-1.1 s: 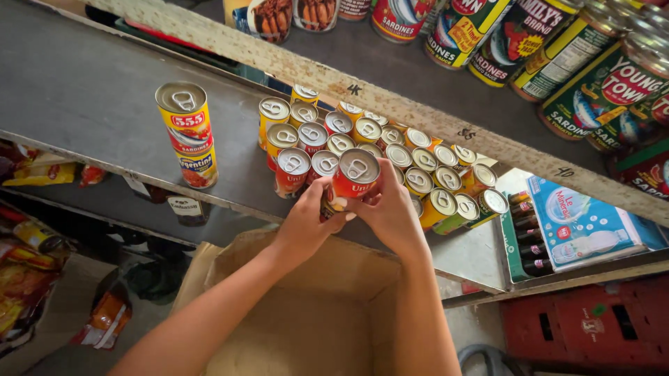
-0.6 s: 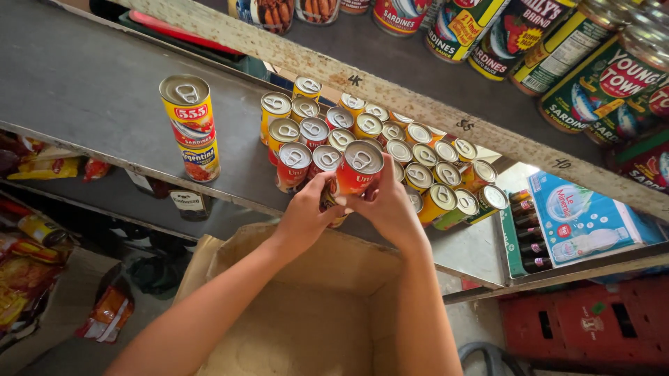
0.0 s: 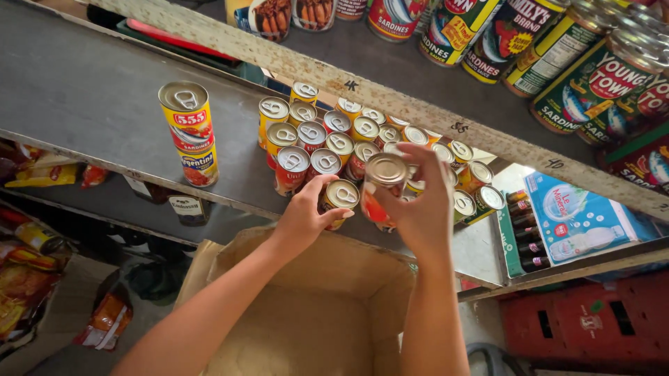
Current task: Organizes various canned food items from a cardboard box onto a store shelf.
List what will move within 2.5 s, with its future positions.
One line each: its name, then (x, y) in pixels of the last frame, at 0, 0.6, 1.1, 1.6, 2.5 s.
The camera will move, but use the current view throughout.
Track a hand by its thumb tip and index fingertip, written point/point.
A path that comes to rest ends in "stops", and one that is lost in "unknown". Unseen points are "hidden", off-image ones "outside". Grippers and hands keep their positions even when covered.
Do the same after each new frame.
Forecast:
red-labeled sardine can: (384, 186) (365, 168) (366, 167) (406, 159) (404, 165)
left hand: (351, 212)/(336, 178) (354, 212)/(338, 181) (355, 213)/(341, 179) (344, 212)/(326, 180) (320, 227)/(315, 193)
right hand: (379, 190)/(401, 149) (356, 188)/(370, 149) (355, 183)/(373, 145) (380, 169)/(428, 137) (383, 175)/(428, 145)

